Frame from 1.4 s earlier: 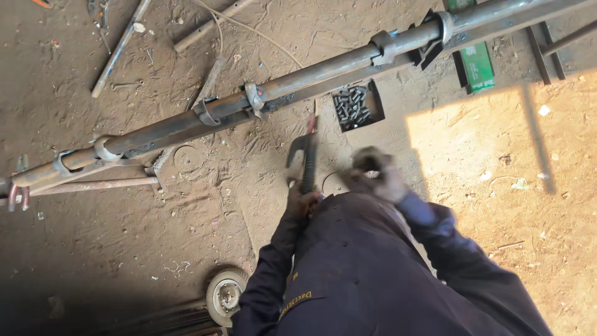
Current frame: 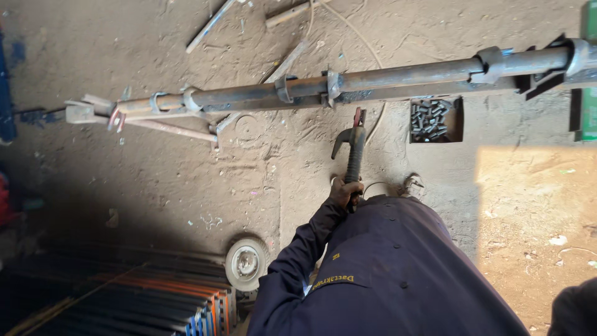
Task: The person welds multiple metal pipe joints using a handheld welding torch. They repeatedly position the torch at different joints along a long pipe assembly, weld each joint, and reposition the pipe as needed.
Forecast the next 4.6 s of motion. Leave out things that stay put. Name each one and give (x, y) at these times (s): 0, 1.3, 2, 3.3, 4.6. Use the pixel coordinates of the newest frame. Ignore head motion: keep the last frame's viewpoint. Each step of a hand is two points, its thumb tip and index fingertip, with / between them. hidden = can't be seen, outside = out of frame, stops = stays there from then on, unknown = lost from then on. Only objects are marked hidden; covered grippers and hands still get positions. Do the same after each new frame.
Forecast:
welding electrode holder with red tip and cable: (354, 151) (557, 237) (574, 258) (589, 229) (379, 153)
left hand: (361, 185)/(360, 181) (502, 169)/(515, 160) (521, 151)/(527, 144) outside (307, 178)/(306, 169)
right hand: (552, 265)/(562, 244) (530, 236)/(541, 233) (548, 268)/(560, 249) (561, 244)/(568, 223) (377, 172)/(392, 161)

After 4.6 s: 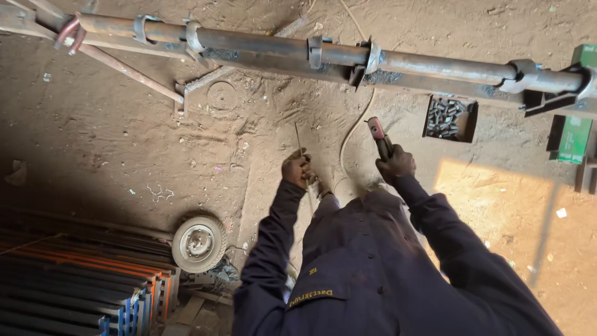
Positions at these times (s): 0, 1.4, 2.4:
welding electrode holder with red tip and cable: (382, 144) (387, 164) (347, 145)
thin welding rod: (303, 163) (327, 193) (274, 138)
left hand: (306, 156)/(307, 146) (338, 175)/(342, 170) (271, 129)/(275, 124)
right hand: (377, 161)/(391, 153) (384, 179)/(396, 163) (348, 159)/(359, 148)

